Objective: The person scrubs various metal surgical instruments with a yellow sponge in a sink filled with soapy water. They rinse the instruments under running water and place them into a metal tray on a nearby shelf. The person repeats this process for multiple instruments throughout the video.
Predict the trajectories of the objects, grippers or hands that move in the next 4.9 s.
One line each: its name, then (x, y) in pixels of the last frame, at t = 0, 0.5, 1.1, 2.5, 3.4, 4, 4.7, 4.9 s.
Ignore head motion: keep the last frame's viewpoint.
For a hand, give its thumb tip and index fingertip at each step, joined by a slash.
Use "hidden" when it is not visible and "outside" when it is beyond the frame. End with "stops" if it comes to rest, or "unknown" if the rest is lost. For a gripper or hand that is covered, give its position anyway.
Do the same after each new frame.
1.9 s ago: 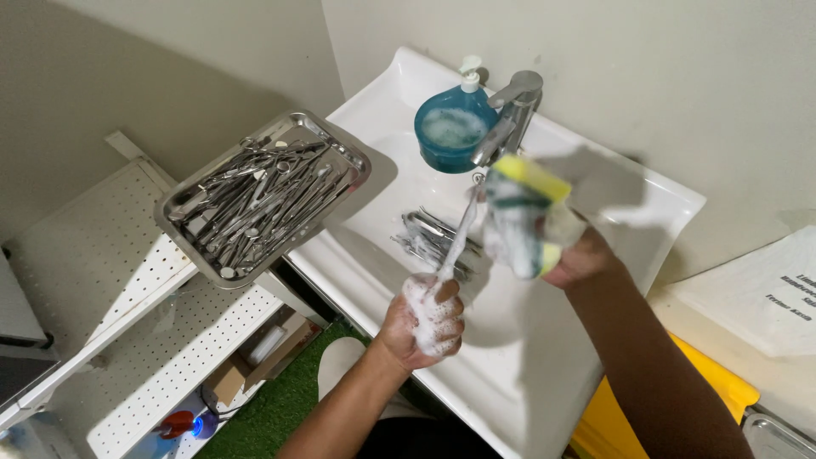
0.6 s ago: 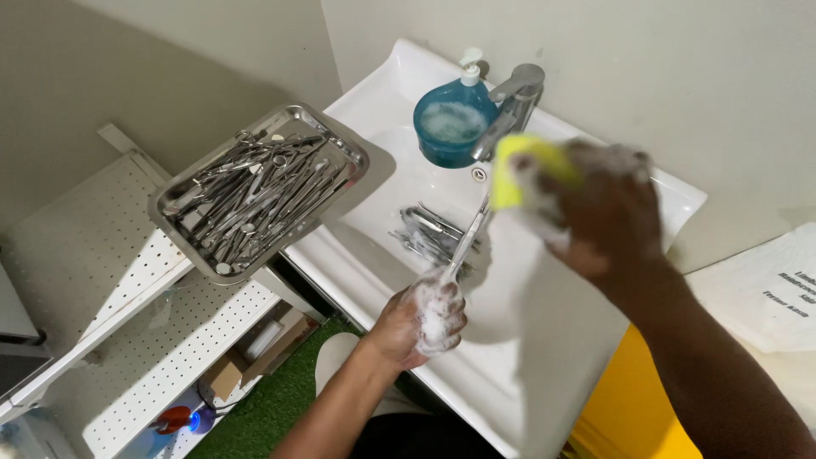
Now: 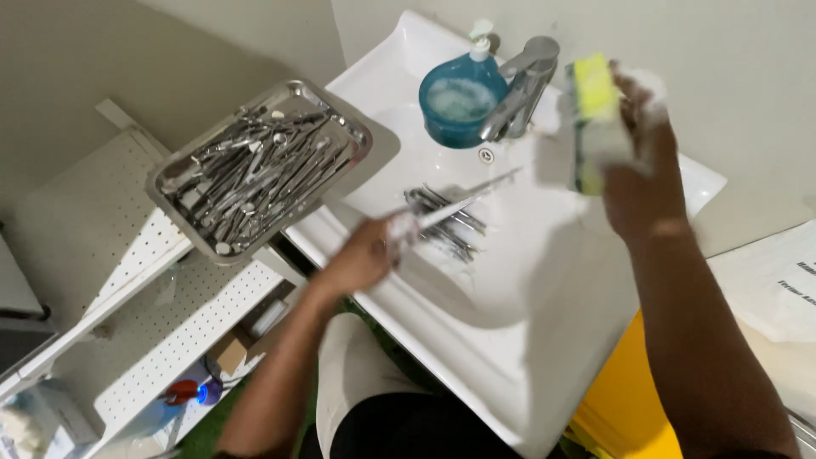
yellow and green sponge: (592, 121) (487, 170) (482, 174) (486, 190) (460, 242) (491, 178) (455, 218) (453, 213)
slim metal dental instrument: (456, 205) (436, 214) hidden hidden hidden hidden hidden hidden
metal dental tweezers: hidden hidden hidden (350, 162) (415, 157) (324, 161) (431, 190) (453, 183)
left hand: (398, 248)/(415, 244) (400, 210)/(398, 207) (259, 183)/(257, 177) (314, 106)/(329, 97) (432, 209)/(439, 181) (311, 186)/(307, 176) (407, 244)/(416, 209) (433, 251)/(443, 229)
right hand: (582, 124)/(600, 82) (487, 201)/(497, 152) (483, 208)/(495, 152) (500, 215)/(469, 179) (480, 275)/(449, 219) (498, 192)/(485, 156) (480, 261)/(456, 216) (475, 249)/(440, 218)

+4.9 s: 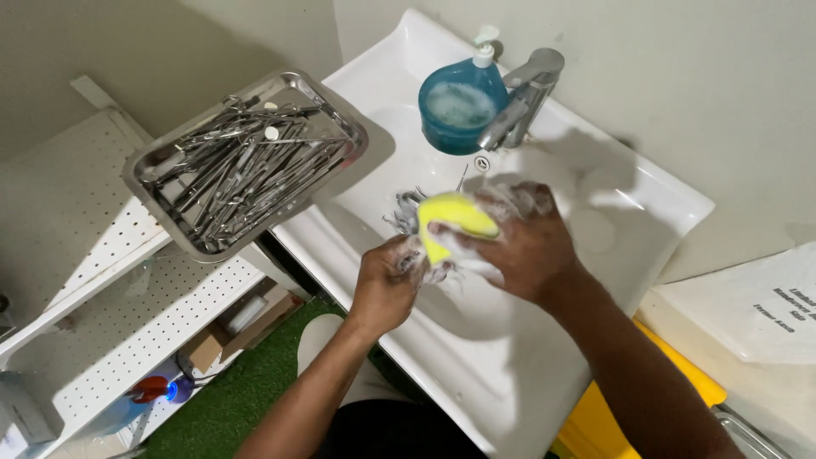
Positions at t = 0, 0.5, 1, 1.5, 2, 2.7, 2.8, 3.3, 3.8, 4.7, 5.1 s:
yellow and green sponge: (453, 224) (467, 262) (468, 245) (517, 202) (482, 207) (479, 225) (467, 241) (456, 269) (463, 233) (475, 206) (515, 145)
metal dental tweezers: (454, 194) (461, 214) (465, 210) (459, 230) (455, 237) (456, 205) (457, 207) (452, 214) (458, 195) (452, 245) (463, 223)
left hand: (429, 262)/(441, 240) (440, 272)/(452, 251) (444, 270)/(457, 251) (451, 268)/(458, 256) (441, 270)/(449, 248) (443, 263)/(451, 249) (447, 264)/(453, 255) (445, 273)/(451, 251) (443, 265)/(450, 252) (446, 275)/(449, 257) (451, 271)/(448, 259)
right hand: (472, 262)/(440, 230) (493, 295)/(463, 258) (483, 278)/(463, 249) (489, 238)/(480, 175) (515, 234)/(499, 192) (501, 250)/(502, 213) (496, 260)/(481, 220) (491, 286)/(468, 246) (495, 277)/(457, 239) (505, 241)/(472, 222) (536, 173)/(500, 155)

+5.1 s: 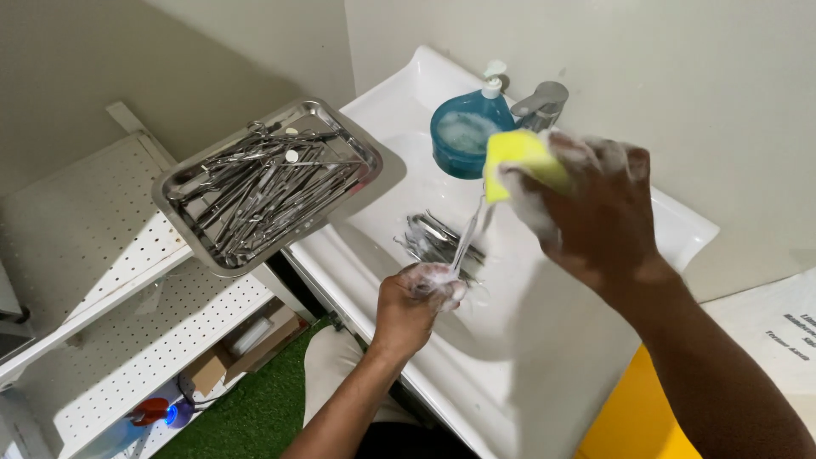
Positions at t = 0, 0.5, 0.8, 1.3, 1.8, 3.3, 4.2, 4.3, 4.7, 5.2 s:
yellow and green sponge: (520, 163) (520, 162) (482, 218) (494, 188) (524, 171) (449, 314) (490, 333) (495, 310) (478, 275) (496, 264)
metal dental tweezers: (467, 240) (466, 238) (458, 254) (471, 244) (473, 247) (468, 222) (430, 219) (439, 220) hidden hidden
left hand: (455, 285)/(452, 274) (462, 288)/(457, 281) (462, 289)/(454, 281) (463, 290)/(458, 280) (459, 294)/(455, 287) (444, 244)/(454, 229) (433, 248)/(427, 230) (435, 260)/(436, 235) (458, 297)/(472, 277) (464, 300)/(469, 287)
right hand: (539, 190)/(506, 172) (543, 206)/(515, 170) (526, 262)/(482, 240) (502, 211)/(482, 202) (531, 211)/(536, 151) (477, 344)/(450, 268) (515, 362)/(516, 294) (518, 321)/(504, 277) (501, 312)/(474, 282) (531, 298)/(521, 232)

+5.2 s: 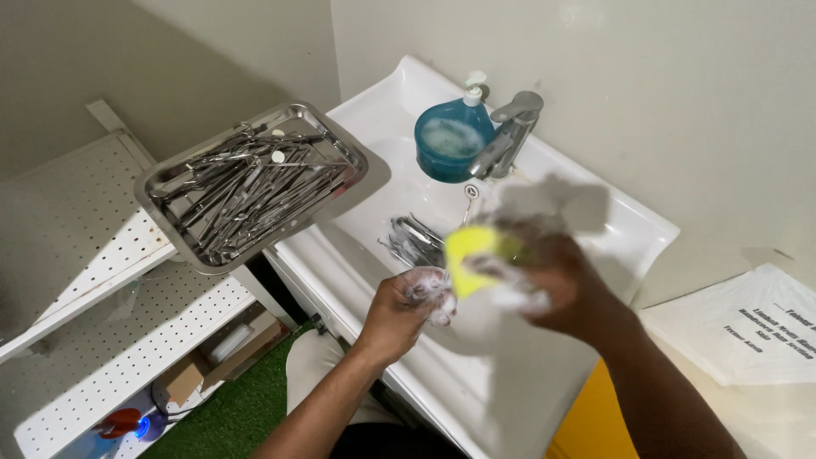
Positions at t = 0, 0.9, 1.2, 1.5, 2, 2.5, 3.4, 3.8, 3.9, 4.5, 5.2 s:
yellow and green sponge: (476, 259) (504, 194) (481, 223) (515, 188) (542, 180) (503, 184) (478, 202) (479, 202) (479, 202) (480, 205) (505, 191)
metal dental tweezers: hidden (461, 246) (452, 265) (458, 243) (456, 237) (428, 238) hidden hidden hidden hidden hidden
left hand: (446, 296)/(450, 283) (445, 298)/(449, 281) (444, 298)/(450, 282) (449, 298)/(455, 286) (437, 285)/(444, 265) (397, 240)/(396, 240) (258, 194)/(259, 197) (252, 193)/(254, 193) (254, 195)/(256, 195) (261, 184)/(263, 174) (422, 252)/(433, 233)
right hand: (508, 291)/(498, 227) (518, 248)/(530, 177) (510, 257)/(487, 237) (505, 227)/(522, 204) (508, 222)/(571, 191) (493, 216)/(537, 171) (478, 235)/(500, 183) (483, 243)/(500, 186) (481, 245)/(500, 183) (479, 240)/(502, 185) (493, 220)/(523, 181)

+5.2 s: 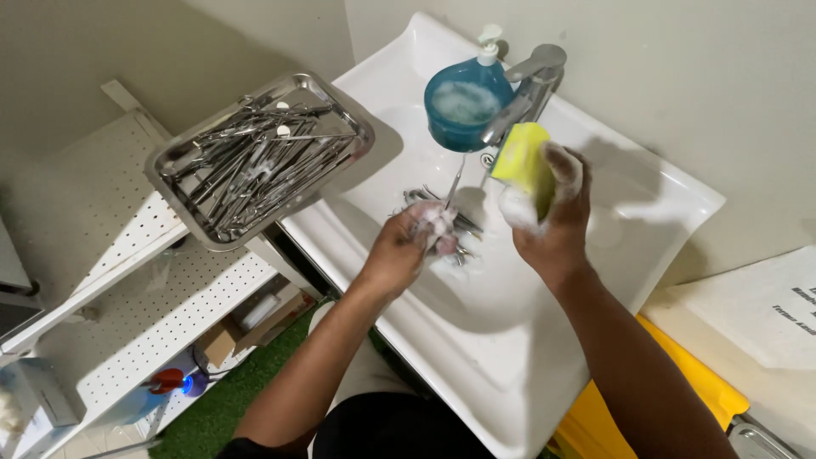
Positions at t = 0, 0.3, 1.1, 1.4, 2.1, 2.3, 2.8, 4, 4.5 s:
yellow and green sponge: (524, 162) (470, 214) (479, 181) (490, 169) (457, 222) (494, 154) (492, 155) (511, 137) (498, 149)
thin metal dental probe: (453, 191) (452, 199) (450, 221) (451, 211) (465, 184) (462, 209) (461, 214) (465, 201) (461, 207)
left hand: (436, 229)/(448, 209) (441, 240)/(455, 219) (437, 245)/(449, 213) (435, 240)/(447, 220) (440, 239)/(454, 220) (448, 242)/(455, 224) (445, 244)/(452, 227) (447, 248)/(452, 228) (444, 251)/(450, 231)
right hand: (512, 194)/(544, 150) (483, 258)/(464, 227) (501, 219)/(477, 192) (504, 237)/(493, 178) (493, 261)/(466, 238) (506, 186)/(488, 164) (507, 185)/(487, 166) (510, 171)/(505, 156) (509, 177)/(493, 157)

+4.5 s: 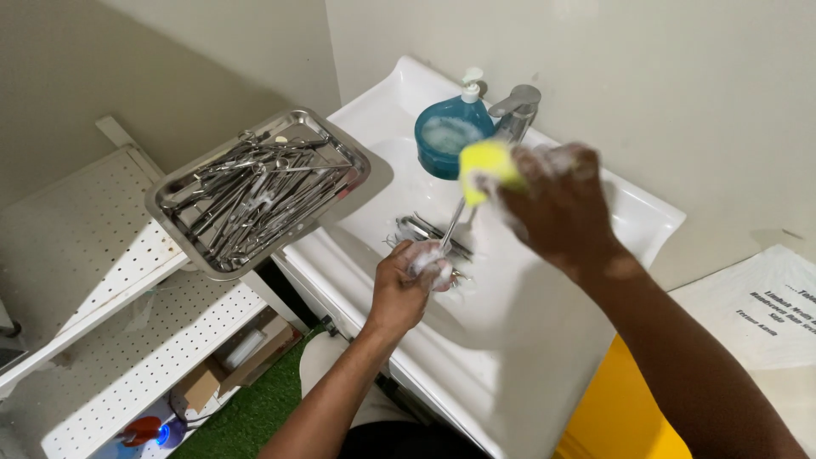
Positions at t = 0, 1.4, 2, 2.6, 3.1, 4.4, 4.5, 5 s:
yellow and green sponge: (488, 171) (464, 215) (453, 238) (453, 247) (464, 232) (548, 213) (539, 235) (478, 280)
thin metal dental probe: (453, 226) (442, 249) (463, 199) (457, 207) (463, 196) (471, 229) (463, 232) (450, 224)
left hand: (439, 267)/(444, 249) (440, 262)/(445, 244) (435, 261)/(441, 244) (433, 265)/(447, 245) (444, 268)/(457, 259) (433, 249)/(445, 240) (428, 244)/(438, 236) (449, 204)/(450, 137)
right hand: (498, 195)/(485, 177) (479, 257)/(452, 212) (466, 286)/(451, 232) (487, 282)/(461, 254) (481, 253)/(459, 228) (567, 270)/(524, 190) (557, 295)/(523, 206) (485, 327)/(468, 248)

